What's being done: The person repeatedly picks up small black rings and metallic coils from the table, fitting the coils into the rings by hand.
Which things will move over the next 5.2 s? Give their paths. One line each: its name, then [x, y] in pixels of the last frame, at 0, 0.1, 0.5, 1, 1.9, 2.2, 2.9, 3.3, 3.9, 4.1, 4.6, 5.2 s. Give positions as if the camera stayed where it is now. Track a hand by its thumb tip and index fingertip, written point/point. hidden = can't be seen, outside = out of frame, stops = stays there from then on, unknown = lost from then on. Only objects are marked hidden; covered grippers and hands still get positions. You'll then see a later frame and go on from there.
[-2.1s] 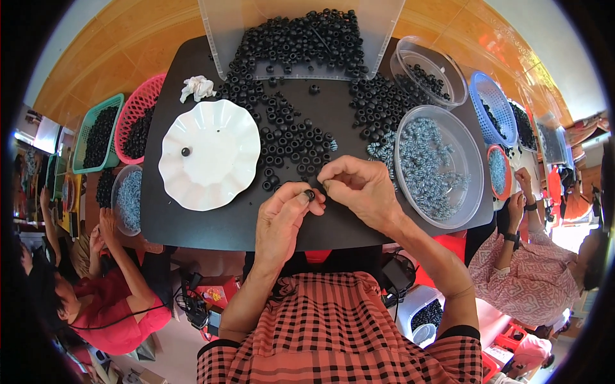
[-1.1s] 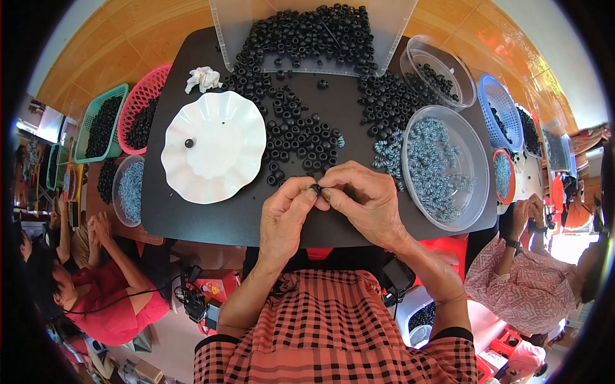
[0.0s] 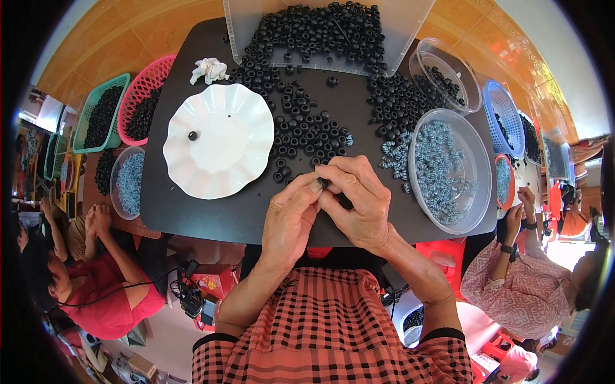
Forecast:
black plastic ring: hidden hidden hidden hidden hidden [331, 115] [327, 183] [333, 188] [321, 186] stops
left hand: [311, 185]/[327, 172] [311, 185]/[327, 172] [311, 185]/[324, 171] [300, 179]/[319, 177] [309, 190]/[327, 188] [317, 190]/[332, 189] [310, 178]/[331, 179] [321, 184]/[338, 180] [315, 188]/[324, 177] [316, 189]/[325, 179] stops
right hand: [324, 190]/[320, 168] [324, 188]/[322, 168] [323, 189]/[324, 171] [326, 193]/[329, 173] [367, 103]/[363, 96] [335, 122]/[326, 109] [330, 193]/[326, 172] [335, 198]/[333, 178] [399, 191]/[405, 181] [454, 164]/[451, 155] [463, 160]/[460, 152] [451, 165]/[453, 157]

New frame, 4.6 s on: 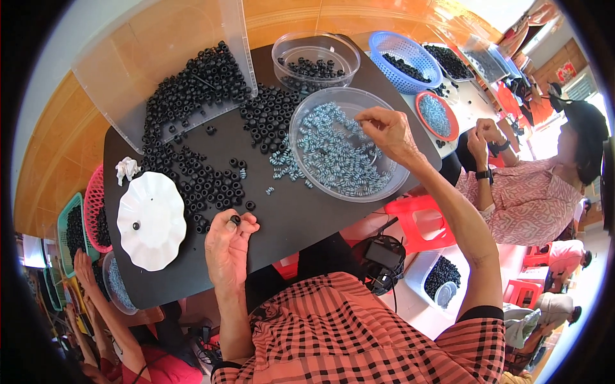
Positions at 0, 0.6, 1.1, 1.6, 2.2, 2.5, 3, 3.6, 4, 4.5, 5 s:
black plastic ring: [234, 221] [236, 221] [244, 216] [242, 217] [253, 217] [255, 221] [256, 219] [256, 219] [248, 218] stops
small bluish metal coil: hidden [357, 132] [249, 214] hidden hidden hidden hidden hidden hidden hidden hidden
left hand: [229, 224]/[236, 213] [231, 224]/[238, 213] [239, 221]/[244, 210] [237, 219]/[244, 211] [248, 222]/[257, 214] [251, 224]/[259, 216] [253, 224]/[260, 214] [252, 224]/[259, 214] [245, 222]/[252, 213] stops
right hand: [366, 125]/[360, 119] [357, 136]/[355, 128] [258, 215]/[251, 209] [251, 214]/[247, 211] [233, 144]/[230, 141] [224, 127]/[214, 120] [232, 151]/[231, 146] [213, 156]/[208, 151] [227, 158]/[222, 154] [252, 209]/[243, 208] [252, 214]/[243, 211]

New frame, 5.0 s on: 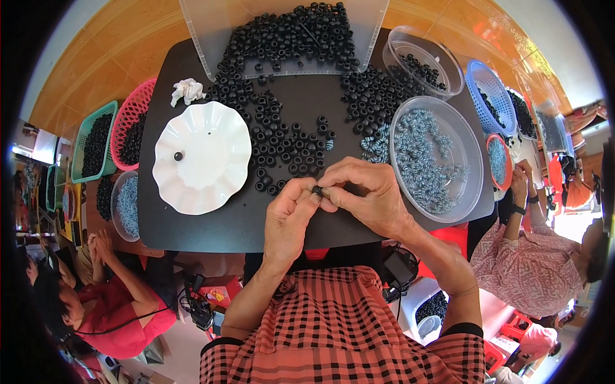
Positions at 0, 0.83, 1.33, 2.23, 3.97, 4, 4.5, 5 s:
black plastic ring: [317, 191] [318, 187] [374, 126] [438, 54] hidden hidden hidden hidden
left hand: [312, 192]/[322, 184] [310, 192]/[322, 179] [308, 195]/[319, 185] [307, 194]/[320, 192] [304, 195]/[308, 186] [304, 195]/[308, 186] [311, 201]/[312, 188] [305, 202]/[308, 192]
right hand: [330, 191]/[323, 185] [326, 198]/[317, 176] [321, 195]/[314, 181] [430, 61]/[432, 53] [318, 194]/[314, 183] [317, 195]/[314, 183] [323, 198]/[328, 192] [320, 202]/[322, 192]

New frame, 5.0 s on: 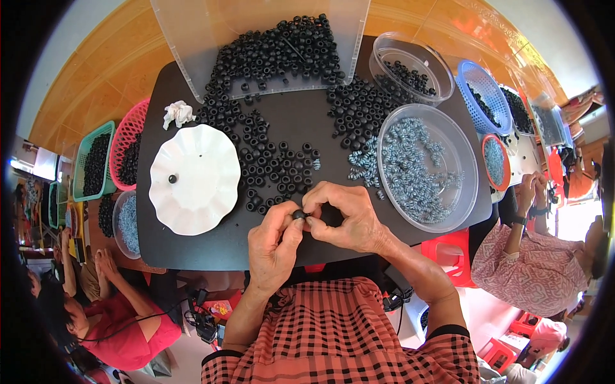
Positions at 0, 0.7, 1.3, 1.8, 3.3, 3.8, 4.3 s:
black plastic ring: [299, 215] [297, 216] [301, 214] [301, 215] [312, 217] [306, 215] hidden
left hand: [297, 219]/[299, 209] [296, 219]/[301, 212] [300, 219]/[304, 213] [300, 219]/[304, 212] [311, 225]/[314, 216] [304, 223]/[307, 214] [284, 197]/[281, 179]
right hand: [312, 219]/[312, 209] [317, 157]/[315, 150] [373, 105]/[363, 102] [365, 107]/[359, 104] [252, 119]/[248, 113] [280, 131]/[277, 122] [312, 179]/[309, 170]

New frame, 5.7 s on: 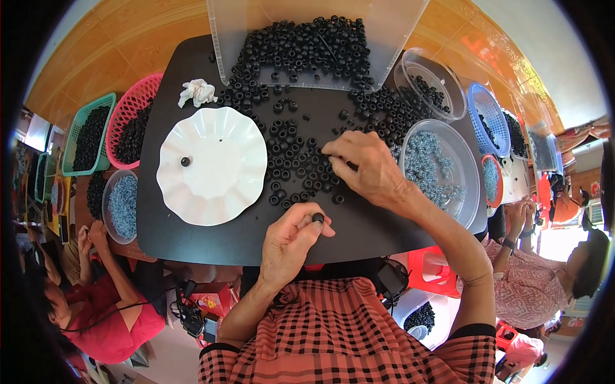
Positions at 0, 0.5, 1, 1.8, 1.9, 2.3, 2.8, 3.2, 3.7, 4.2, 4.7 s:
black plastic ring: [318, 218] [319, 217] [315, 213] [316, 218] [316, 219] [315, 218] [317, 218] [321, 218] [326, 216] stops
small bluish metal coil: hidden hidden hidden hidden hidden hidden hidden hidden [385, 192] [335, 217] hidden
right hand: [337, 157]/[333, 152] [343, 158]/[332, 149] [356, 215]/[346, 207] [343, 228]/[339, 218] [344, 236]/[341, 228] [445, 190]/[445, 180] [450, 168]/[449, 160] [451, 169]/[451, 164] [399, 195]/[401, 193] [340, 227]/[347, 216] [344, 220]/[346, 215]

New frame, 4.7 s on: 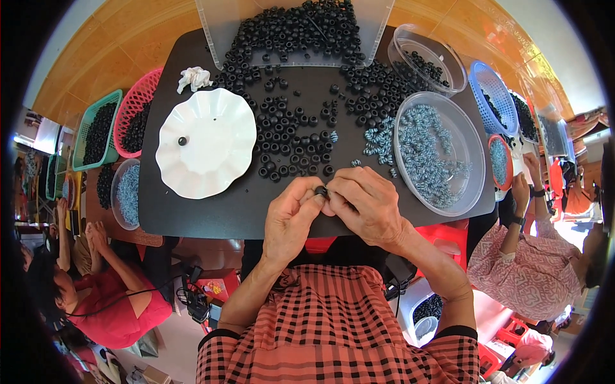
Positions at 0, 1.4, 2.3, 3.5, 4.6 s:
black plastic ring: [321, 191] [313, 195] [304, 188] [314, 191] [319, 188]
left hand: [319, 197]/[326, 188] [312, 200]/[317, 190] [303, 192]/[312, 185] [309, 195]/[319, 187] [314, 192]/[326, 182]
right hand: [335, 193]/[334, 186] [348, 112]/[340, 106] [328, 186]/[325, 178] [330, 193]/[325, 182] [330, 192]/[328, 185]

